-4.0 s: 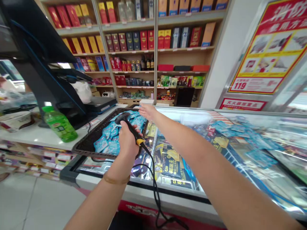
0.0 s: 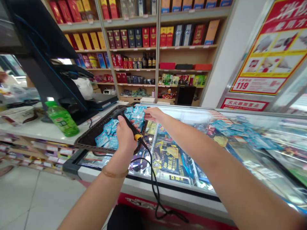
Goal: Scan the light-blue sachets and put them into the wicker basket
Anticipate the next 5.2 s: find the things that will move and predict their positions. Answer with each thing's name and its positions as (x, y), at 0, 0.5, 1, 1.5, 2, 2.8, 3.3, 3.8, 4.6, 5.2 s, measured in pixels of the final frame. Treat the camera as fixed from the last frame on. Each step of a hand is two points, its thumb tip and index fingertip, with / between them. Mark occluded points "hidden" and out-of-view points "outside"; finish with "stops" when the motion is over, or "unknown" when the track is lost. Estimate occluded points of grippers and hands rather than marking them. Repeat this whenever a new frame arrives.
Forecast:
black and yellow barcode scanner: (129, 124) (159, 122) (188, 133) (190, 136) (191, 136) (212, 141) (218, 145) (201, 135) (117, 124) (182, 127)
light-blue sachet: hidden hidden hidden (213, 133) (214, 128) (218, 120) (210, 124) (203, 127) hidden hidden
left hand: (119, 112)/(129, 120) (154, 113)/(159, 121) (188, 124)/(189, 133) (191, 127)/(191, 136) (193, 128)/(192, 137) (217, 138)/(212, 145) (225, 142)/(218, 149) (202, 127)/(200, 137) (107, 118)/(118, 120) (177, 121)/(186, 128)
right hand: (142, 111)/(144, 110) (179, 120)/(175, 118) (215, 133)/(219, 132) (212, 133)/(219, 132) unknown

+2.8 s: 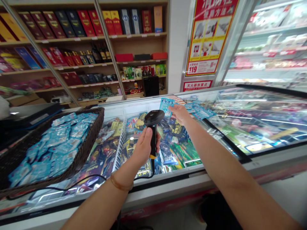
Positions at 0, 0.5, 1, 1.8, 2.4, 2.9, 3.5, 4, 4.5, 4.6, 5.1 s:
black and yellow barcode scanner: (153, 130) (159, 132) (144, 127) (25, 148) (129, 124) (145, 129) (148, 130) (154, 128) (157, 129) (157, 129) (126, 122)
light-blue sachet: (166, 106) (162, 111) (157, 116) hidden hidden hidden hidden hidden hidden hidden hidden
light-blue sachet: hidden hidden hidden hidden hidden (161, 115) (163, 117) (161, 107) (160, 106) (160, 106) (145, 112)
left hand: (152, 127)/(157, 133) (160, 128)/(163, 135) (141, 119)/(147, 129) outside/(24, 143) (121, 118)/(133, 123) (143, 121)/(148, 129) (146, 122)/(151, 131) (153, 125)/(157, 130) (157, 126)/(159, 134) (158, 126)/(159, 134) (118, 114)/(128, 122)

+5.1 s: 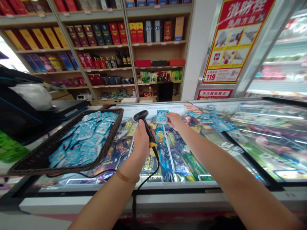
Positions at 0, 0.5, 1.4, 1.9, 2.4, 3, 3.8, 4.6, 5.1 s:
black and yellow barcode scanner: (146, 126) (76, 135) (157, 132) (160, 133) (163, 133) (169, 136) (176, 139) (88, 128) (98, 127)
light-blue sachet: (162, 117) (100, 121) hidden hidden hidden hidden hidden hidden hidden
light-blue sachet: hidden hidden hidden (177, 120) (181, 124) (181, 118) (180, 116) (117, 117) hidden
left hand: (141, 117)/(149, 126) (56, 127)/(75, 130) (157, 124)/(159, 133) (159, 127)/(161, 134) (162, 127)/(165, 134) (169, 130)/(172, 140) (177, 135)/(178, 142) (71, 119)/(88, 124) (84, 119)/(100, 123)
right hand: (162, 114)/(165, 115) (104, 118)/(104, 117) (189, 117)/(191, 113) (176, 123)/(179, 121) (178, 122)/(183, 115) (180, 116)/(182, 119) (181, 112)/(185, 119) (117, 114)/(122, 117) (130, 118)/(127, 117)

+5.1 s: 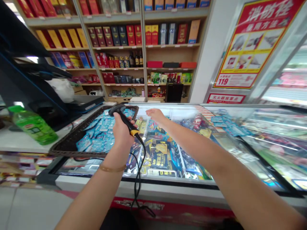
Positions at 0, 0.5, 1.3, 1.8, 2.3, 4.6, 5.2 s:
black and yellow barcode scanner: (124, 119) (175, 126) (181, 131) (187, 135) (194, 136) (179, 125) (189, 134)
light-blue sachet: hidden hidden (194, 124) (194, 119) (197, 115) hidden hidden
left hand: (114, 111)/(126, 116) (171, 118)/(177, 126) (182, 123)/(181, 131) (189, 126)/(190, 135) (199, 129)/(195, 136) (175, 116)/(180, 123) (191, 125)/(189, 135)
right hand: (147, 114)/(144, 113) (207, 120)/(209, 115) (195, 125)/(199, 125) (193, 117)/(192, 118) (196, 113)/(198, 116) (199, 123)/(202, 119) (198, 127)/(207, 125)

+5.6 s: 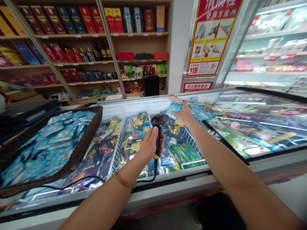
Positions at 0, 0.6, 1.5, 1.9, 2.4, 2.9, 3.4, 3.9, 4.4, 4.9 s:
black and yellow barcode scanner: (159, 131) (163, 132) (139, 126) (46, 134) (24, 144) (125, 121) (147, 128) (152, 130) (153, 131) (155, 131)
light-blue sachet: (175, 110) (171, 106) (155, 115) (99, 121) (78, 122) hidden hidden hidden hidden hidden
light-blue sachet: hidden hidden hidden hidden hidden hidden hidden hidden (174, 110) (174, 118)
left hand: (159, 125)/(161, 135) (165, 130)/(165, 137) (136, 117)/(142, 127) (21, 124)/(51, 129) outside/(23, 140) (117, 114)/(128, 119) (144, 119)/(150, 129) (151, 120)/(154, 130) (153, 121)/(156, 130) (156, 122)/(157, 131)
right hand: (171, 110)/(177, 104) (169, 104)/(174, 109) (154, 111)/(157, 114) (98, 118)/(102, 120) (80, 122)/(79, 119) (164, 112)/(162, 109) (176, 119)/(177, 117) (173, 117)/(180, 114) (177, 112)/(178, 110) (173, 118)/(175, 112)

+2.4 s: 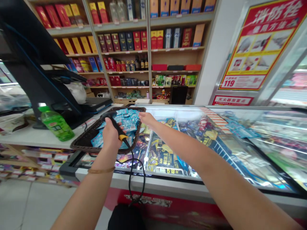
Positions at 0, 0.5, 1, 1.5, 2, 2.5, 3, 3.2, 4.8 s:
black and yellow barcode scanner: (115, 123) (173, 121) (189, 130) (196, 133) (196, 134) (199, 134) (202, 136) (202, 136) (149, 115)
light-blue sachet: hidden hidden hidden hidden (211, 120) (211, 127) (211, 125) (213, 123) (159, 108)
left hand: (106, 118)/(115, 121) (168, 114)/(176, 120) (188, 122)/(191, 132) (197, 124)/(196, 134) (198, 125)/(197, 134) (202, 126)/(198, 135) (205, 128)/(201, 137) (207, 129)/(202, 137) (146, 107)/(151, 114)
right hand: (136, 116)/(134, 114) (199, 120)/(196, 117) (211, 129)/(211, 127) (208, 127)/(215, 125) (214, 122)/(215, 120) (210, 127)/(211, 122) (211, 125)/(211, 123) (212, 122)/(212, 123) (160, 107)/(162, 106)

